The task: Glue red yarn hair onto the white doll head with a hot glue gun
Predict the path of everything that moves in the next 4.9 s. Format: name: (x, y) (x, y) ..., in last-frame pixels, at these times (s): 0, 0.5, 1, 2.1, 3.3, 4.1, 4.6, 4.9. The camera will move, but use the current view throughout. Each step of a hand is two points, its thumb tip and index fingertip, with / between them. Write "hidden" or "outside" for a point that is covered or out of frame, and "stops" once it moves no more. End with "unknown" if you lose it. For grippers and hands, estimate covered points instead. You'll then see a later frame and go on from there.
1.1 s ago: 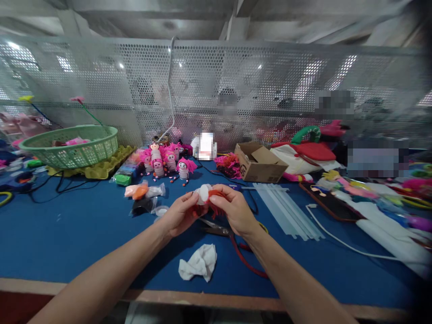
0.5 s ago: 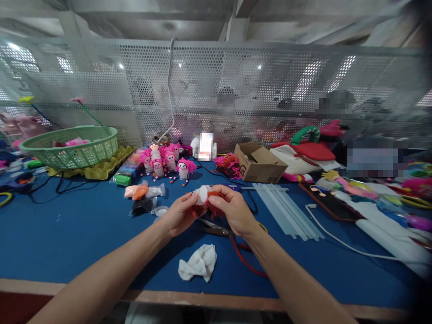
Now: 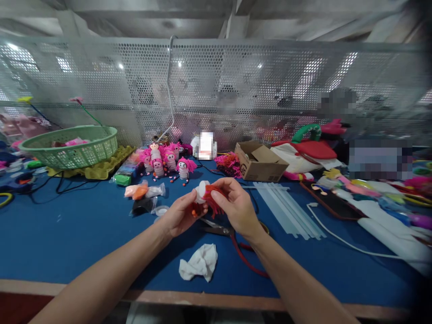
white doll with red yarn hair: (205, 193) (205, 195) (204, 196) (208, 196) (204, 199) (206, 204) stops
left hand: (197, 190)/(206, 195) (200, 193)/(207, 195) (199, 193)/(205, 192) (197, 192)/(205, 191) (197, 200)/(202, 191) (206, 211)/(207, 193) stops
right hand: (213, 192)/(215, 188) (211, 194)/(215, 185) (209, 196)/(211, 184) (215, 189)/(215, 193) (216, 187)/(211, 186) (228, 180)/(223, 184) (233, 195)/(211, 206) (236, 189)/(215, 202)

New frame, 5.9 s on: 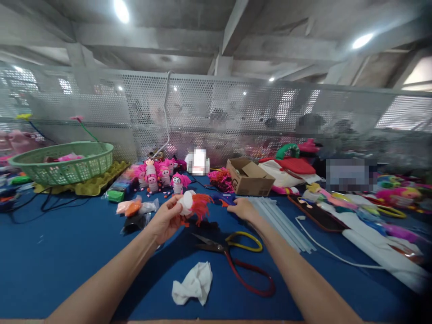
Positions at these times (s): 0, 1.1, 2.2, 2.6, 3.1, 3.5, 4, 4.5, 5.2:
blue hot glue gun: (227, 201) (240, 206) stops
left hand: (183, 205)/(186, 197) (181, 198)/(182, 188) stops
right hand: (227, 198)/(227, 197) (227, 216)/(227, 223) (226, 213)/(226, 217) (226, 212)/(223, 214) (227, 212)/(225, 214) (226, 211)/(224, 209) (225, 214)/(225, 219) (226, 216)/(223, 209) (227, 212)/(223, 212)

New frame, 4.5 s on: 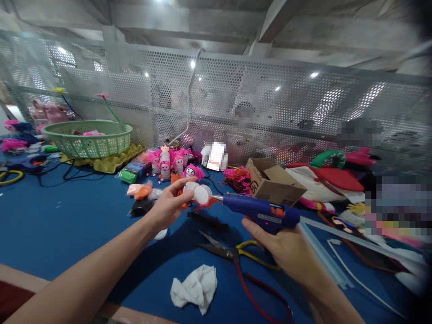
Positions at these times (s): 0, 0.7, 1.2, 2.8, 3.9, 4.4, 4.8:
white doll with red yarn hair: (200, 194) (201, 195) (200, 195) (200, 197) (227, 231) (232, 238) (234, 243)
blue hot glue gun: (263, 212) (262, 212) (262, 211) (268, 206) (242, 200) (235, 202) (235, 204)
bundle of red yarn pieces: (175, 179) (175, 179) (175, 178) (180, 179) (211, 206) stops
left hand: (194, 193)/(195, 179) (194, 193)/(195, 179) (194, 193)/(196, 179) (192, 191)/(197, 181) (220, 215)/(225, 214) (227, 227)/(228, 216) (230, 232)/(232, 220)
right hand: (245, 221)/(240, 211) (247, 217)/(240, 214) (246, 216)/(242, 214) (250, 210)/(249, 231) (253, 195)/(225, 196) (259, 200)/(243, 185) (259, 199)/(245, 185)

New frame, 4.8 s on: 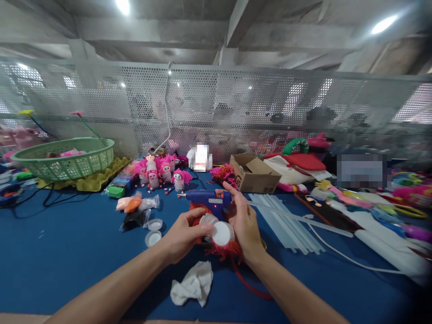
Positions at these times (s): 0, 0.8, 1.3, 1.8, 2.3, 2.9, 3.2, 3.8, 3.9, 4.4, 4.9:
white doll with red yarn hair: (220, 235) (213, 223) (189, 202) (188, 203) (206, 248) (207, 256) (203, 247) (210, 263) (209, 257) (201, 215) (202, 214)
blue hot glue gun: (213, 200) (207, 196) (225, 198) stops
bundle of red yarn pieces: (197, 208) (194, 204) (196, 205) (198, 205) (200, 205) (205, 210) (204, 208) (208, 215) (206, 213) hidden hidden
left hand: (215, 226)/(217, 215) (208, 213)/(212, 210) (180, 189)/(185, 192) (179, 191)/(187, 195) (199, 236)/(211, 224) (200, 241)/(214, 232) (197, 233)/(212, 226) (204, 249)/(218, 238) (203, 245)/(217, 235) (193, 202)/(200, 205) (194, 202)/(200, 205)
right hand: (237, 192)/(226, 182) (214, 201)/(210, 197) (226, 194)/(226, 194) (227, 192)/(228, 198) (212, 200)/(208, 213) (212, 203)/(210, 205) (217, 197)/(215, 208) (208, 206)/(211, 213) (212, 203)/(214, 209) (236, 188)/(234, 189) (220, 202)/(217, 198)

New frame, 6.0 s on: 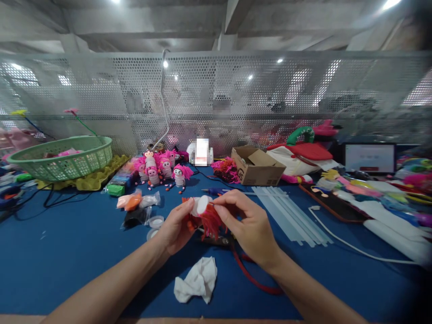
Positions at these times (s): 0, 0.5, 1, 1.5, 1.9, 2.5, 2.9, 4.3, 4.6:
white doll with red yarn hair: (204, 211) (204, 210) (203, 210) (203, 210) (203, 209) (203, 210) (202, 210) (198, 204) (199, 206)
left hand: (197, 198)/(204, 202) (196, 197)/(203, 201) (195, 198)/(202, 201) (195, 198)/(202, 201) (194, 197)/(202, 200) (194, 198)/(201, 200) (195, 198)/(201, 200) (190, 195)/(197, 197) (189, 196)/(196, 196)
right hand: (219, 205)/(214, 207) (221, 207)/(211, 209) (223, 210)/(212, 203) (220, 210)/(209, 205) (222, 210)/(213, 202) (220, 209)/(213, 205) (219, 210)/(212, 207) (216, 217)/(203, 203) (220, 212)/(211, 201)

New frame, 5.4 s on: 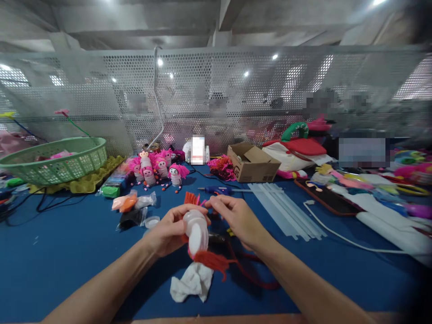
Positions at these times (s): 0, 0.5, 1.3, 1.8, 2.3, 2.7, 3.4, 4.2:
white doll with red yarn hair: (197, 235) (205, 259) (196, 216) (205, 226) (207, 228) (205, 225) (206, 224) (200, 213)
bundle of red yarn pieces: (192, 200) (200, 208) (186, 195) (190, 202) (190, 203) (189, 202) (191, 203) (183, 201)
red yarn strand: hidden hidden (213, 204) (206, 202) (203, 203) (204, 201) (211, 200) (201, 196)
left hand: (187, 225)/(204, 213) (193, 246)/(213, 229) (185, 206)/(199, 201) (195, 215)/(206, 213) (197, 216)/(208, 212) (197, 214)/(205, 217) (198, 212)/(208, 217) (191, 200)/(201, 202)
right hand: (211, 198)/(207, 210) (204, 200)/(203, 205) (222, 186)/(221, 187) (213, 199)/(207, 197) (213, 203)/(201, 201) (211, 198)/(209, 203) (216, 191)/(216, 198) (212, 206)/(209, 209)

